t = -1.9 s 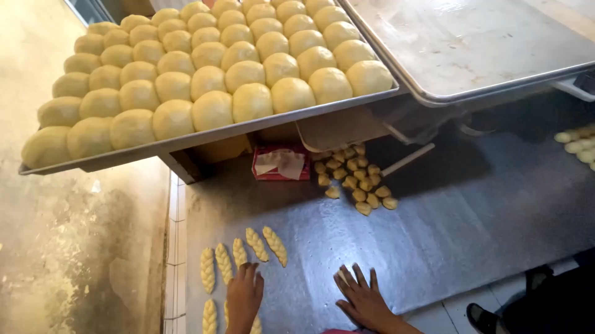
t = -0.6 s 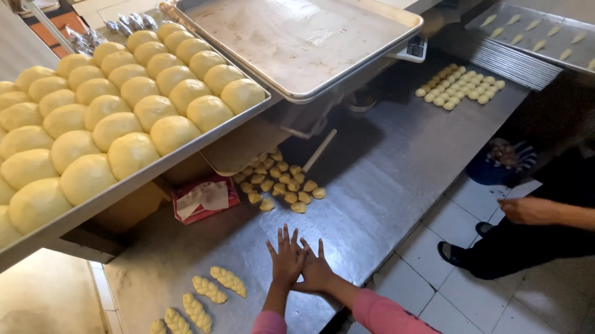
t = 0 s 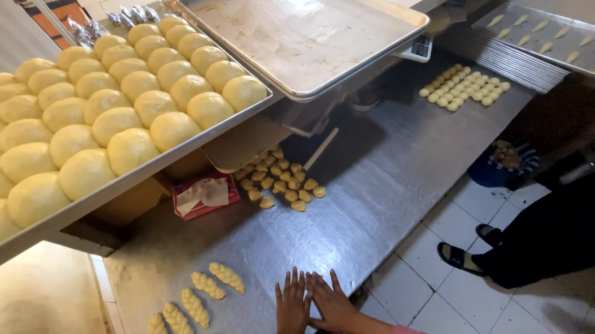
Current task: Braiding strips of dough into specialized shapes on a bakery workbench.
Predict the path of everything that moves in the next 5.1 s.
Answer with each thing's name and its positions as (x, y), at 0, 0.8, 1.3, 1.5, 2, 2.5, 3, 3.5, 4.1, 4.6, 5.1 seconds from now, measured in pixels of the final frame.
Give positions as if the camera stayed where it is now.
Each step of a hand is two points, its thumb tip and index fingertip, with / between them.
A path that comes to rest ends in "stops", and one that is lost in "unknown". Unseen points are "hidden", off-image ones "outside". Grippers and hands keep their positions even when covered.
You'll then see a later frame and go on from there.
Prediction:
dough piece worked into a braid: hidden (299, 296) (308, 273) (311, 277) (289, 270) (285, 288) (288, 286) (285, 264) hidden hidden (287, 274)
dough piece rolled into a strand: (298, 205) (298, 205) (298, 205) (298, 205) (298, 205) (298, 205) (298, 205) (298, 205) (298, 202) (308, 194) (323, 260)
left hand: (311, 294)/(301, 273) (318, 316)/(311, 291) (308, 275)/(303, 254) (305, 286)/(304, 271) (288, 284)/(292, 286) (293, 307)/(284, 285) (295, 317)/(293, 301) (294, 295)/(285, 274) (307, 293)/(293, 267) (303, 281)/(291, 258) (283, 256)/(279, 245)
right hand: (305, 322)/(306, 280) (330, 325)/(320, 292) (313, 278)/(307, 261) (315, 275)/(315, 272) (294, 264)/(287, 260) (282, 268)/(277, 263) (288, 263)/(288, 264) (292, 262)/(284, 252) (298, 208)/(296, 194) (312, 201)/(312, 191) (316, 269)/(319, 240)

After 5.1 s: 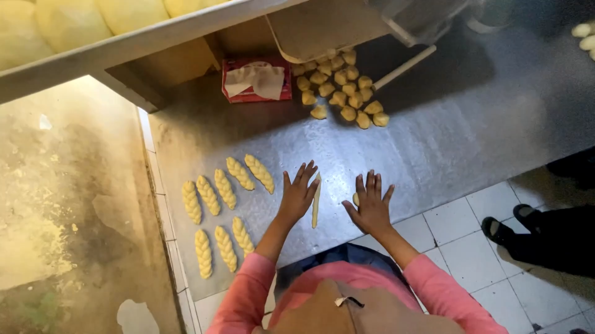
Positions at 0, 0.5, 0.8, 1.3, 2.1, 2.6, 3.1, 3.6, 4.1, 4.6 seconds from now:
dough piece rolled into a strand: (357, 199) (357, 199) (358, 199) (358, 199) (334, 192) (328, 204) (332, 214) stops
dough piece rolled into a strand: (363, 121) (363, 121) (363, 121) (363, 121) (363, 121) (363, 121) (362, 115) (363, 204) (360, 196) (356, 188)
left hand: (318, 180)/(316, 167) (367, 206)/(368, 182) (380, 185)/(383, 163) (360, 228)/(354, 195) (321, 169)/(322, 167) (316, 175)/(312, 177) (323, 190)/(319, 172) (303, 190)/(297, 171) (333, 200)/(336, 178) (328, 203)/(330, 182)
right hand: (344, 202)/(358, 176) (339, 207)/(349, 181) (349, 197)/(363, 168) (362, 228)/(370, 202) (336, 208)/(338, 198) (328, 221)/(331, 210) (353, 127)/(356, 116) (359, 217)/(365, 191) (340, 157)/(359, 134) (344, 189)/(360, 164)

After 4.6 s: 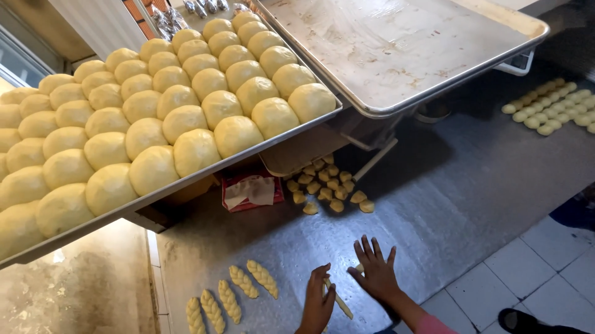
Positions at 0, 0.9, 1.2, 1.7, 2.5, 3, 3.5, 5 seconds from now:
dough piece rolled into a strand: (360, 268) hidden hidden hidden (369, 255) (365, 278) (331, 282) (344, 265)
left hand: (333, 290)/(330, 267) (369, 290)/(375, 272) (377, 276)/(370, 250) (378, 254)/(368, 227) (368, 262)/(368, 243) (358, 280)/(356, 277) (321, 271)/(323, 264) (325, 303)/(318, 300)
right hand: (348, 271)/(357, 243) (342, 266)/(352, 236) (351, 283)/(357, 253) (349, 270)/(358, 234) (372, 271)/(373, 245) (378, 283)/(381, 281) (330, 314)/(334, 306) (355, 262)/(352, 266)

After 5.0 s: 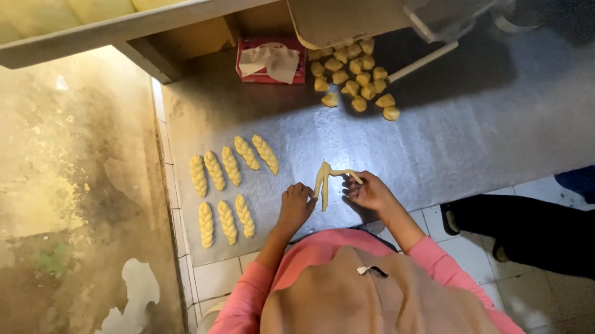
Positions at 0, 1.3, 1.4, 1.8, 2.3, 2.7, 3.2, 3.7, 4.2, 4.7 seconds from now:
left hand: (316, 201)/(311, 197) (335, 208)/(337, 194) (331, 207)/(334, 200) (327, 196)/(329, 171) (307, 191)/(326, 174) (319, 195)/(327, 174) (303, 188)/(303, 176) (330, 215)/(332, 202) (323, 212)/(321, 212) (312, 195)/(312, 193)
right hand: (356, 173)/(352, 176) (343, 173)/(339, 179) (340, 174)/(336, 180) (334, 181)/(331, 185) (317, 208)/(317, 196) (328, 203)/(337, 198) (338, 203)/(328, 188) (340, 195)/(344, 186) (324, 204)/(324, 200) (318, 215)/(318, 207)

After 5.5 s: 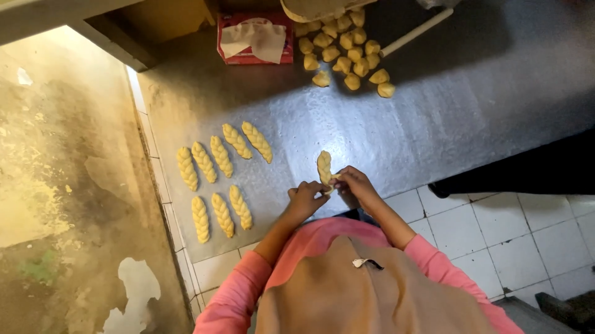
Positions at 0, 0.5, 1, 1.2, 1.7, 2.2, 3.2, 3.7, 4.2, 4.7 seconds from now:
dough piece worked into a braid: (324, 172) (323, 171) (324, 173) (324, 176) (323, 175) (321, 175) (331, 182) (331, 180) (323, 178) (255, 209)
left hand: (328, 199)/(328, 193) (315, 194)/(315, 181) (331, 193)/(329, 191) (331, 198)/(331, 195) (327, 204)/(330, 200) (325, 195)/(327, 194) (324, 213)/(329, 200) (317, 158)/(326, 142) (320, 155)/(319, 155) (250, 180)/(251, 181)
right hand: (339, 177)/(338, 176) (327, 196)/(328, 193) (329, 202)/(329, 198) (338, 197)/(342, 188) (333, 196)/(333, 193) (332, 204)/(333, 201) (335, 210)/(329, 201) (339, 202)/(337, 197) (328, 196)/(324, 183) (271, 225)/(261, 210)

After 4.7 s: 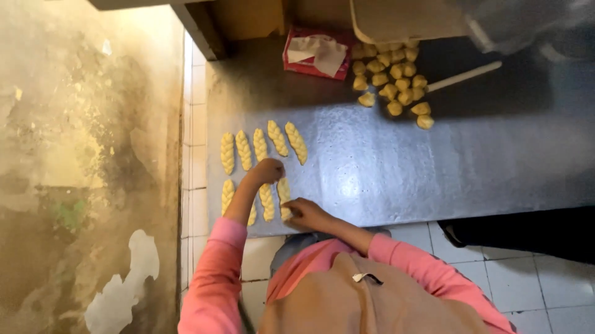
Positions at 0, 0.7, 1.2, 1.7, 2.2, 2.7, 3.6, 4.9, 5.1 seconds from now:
dough piece rolled into a strand: (394, 108) (394, 108) (397, 130) (386, 209) hidden hidden (397, 201) (393, 194) (381, 187)
left hand: (279, 177)/(279, 178) (279, 183)/(277, 168) (320, 202)/(323, 189) (346, 229)/(352, 222) (347, 236)/(353, 228) (410, 220)/(410, 198) (387, 213)/(385, 189) (367, 197)/(366, 191) (363, 206)/(362, 194)
right hand: (290, 222)/(284, 206) (382, 138)/(379, 130) (394, 136)/(391, 124) (367, 217)/(383, 191) (366, 198)/(382, 175) (373, 210)/(383, 186) (381, 223)/(394, 189) (402, 199)/(399, 197) (388, 180)/(381, 176)

